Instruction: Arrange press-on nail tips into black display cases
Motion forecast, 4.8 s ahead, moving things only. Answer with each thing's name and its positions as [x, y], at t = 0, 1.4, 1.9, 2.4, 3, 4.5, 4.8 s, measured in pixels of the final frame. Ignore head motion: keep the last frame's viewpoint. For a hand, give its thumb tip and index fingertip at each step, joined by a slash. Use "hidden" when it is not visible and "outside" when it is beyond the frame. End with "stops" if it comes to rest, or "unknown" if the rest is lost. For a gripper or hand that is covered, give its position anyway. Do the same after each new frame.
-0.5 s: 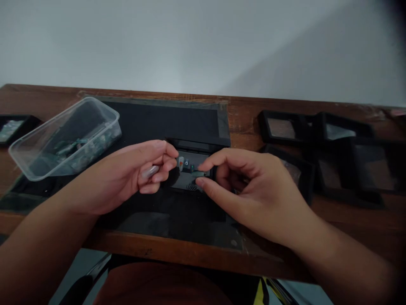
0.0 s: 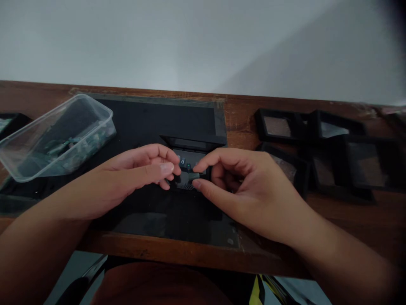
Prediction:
left hand: [176, 162]/[180, 166] [147, 152]/[143, 132] [162, 159]/[167, 146] unknown
right hand: [195, 182]/[193, 178] [210, 169]/[217, 178] [217, 168]/[221, 179] [236, 155]/[236, 166] [221, 169]/[218, 180] [211, 180]/[210, 186] [209, 179]/[210, 184]

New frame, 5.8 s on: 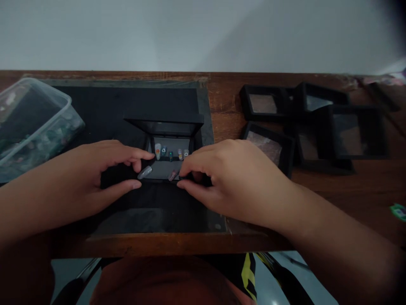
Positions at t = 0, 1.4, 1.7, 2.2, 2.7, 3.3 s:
long pale grey nail tip: [145, 172] [156, 172] [155, 173] [155, 174] hidden hidden
left hand: [134, 173]/[149, 159] [147, 177]/[142, 180] [156, 179]/[133, 187] [168, 180]/[165, 178] [163, 172]/[159, 172] [156, 168]/[154, 170]
right hand: [185, 178]/[184, 178] [173, 178]/[175, 171] [174, 177]/[174, 170] [178, 174]/[178, 169] [181, 170]/[179, 168] [180, 170]/[179, 169]

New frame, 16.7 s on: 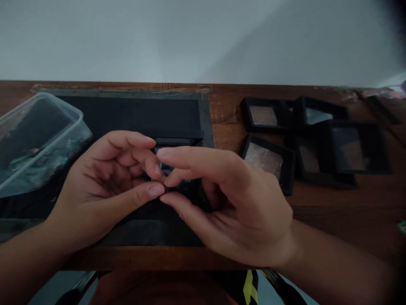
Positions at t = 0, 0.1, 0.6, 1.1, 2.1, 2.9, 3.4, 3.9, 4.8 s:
shiny silver nail tip: hidden hidden [158, 210] [151, 205] [168, 179] [172, 181] [169, 180] [160, 178] [155, 186]
left hand: [165, 185]/[158, 143] [165, 187]/[159, 150] [163, 193]/[161, 176] [156, 195]/[154, 160] [165, 184]/[154, 172] [170, 194]/[159, 180] [166, 186]/[160, 176] [159, 182]/[156, 161] [153, 192]/[145, 179]
right hand: [173, 189]/[155, 155] [169, 196]/[157, 159] [156, 209]/[147, 169] [160, 217]/[143, 200] [156, 196]/[169, 153] [169, 176]/[180, 142] [169, 203]/[149, 160] [172, 203]/[145, 168] [173, 196]/[147, 180]

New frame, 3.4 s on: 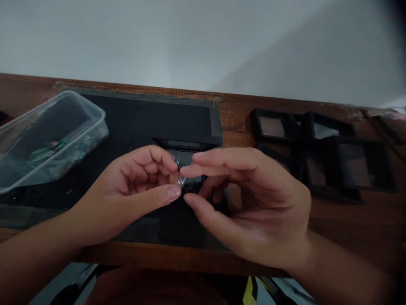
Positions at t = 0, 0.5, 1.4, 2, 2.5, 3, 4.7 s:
shiny silver nail tip: [181, 181] [173, 179] [167, 186] [168, 186] [178, 198] [177, 200] [137, 222]
left hand: [185, 186]/[179, 176] [178, 182]/[175, 163] [172, 191]/[166, 178] [177, 191]/[160, 183] [181, 199]/[169, 184] [189, 196]/[176, 184] [130, 217]/[139, 209]
right hand: [188, 202]/[186, 161] [191, 203]/[180, 168] [190, 197]/[172, 179] [194, 193]/[170, 183] [188, 197]/[172, 189] [177, 205]/[173, 186] [200, 177]/[217, 161]

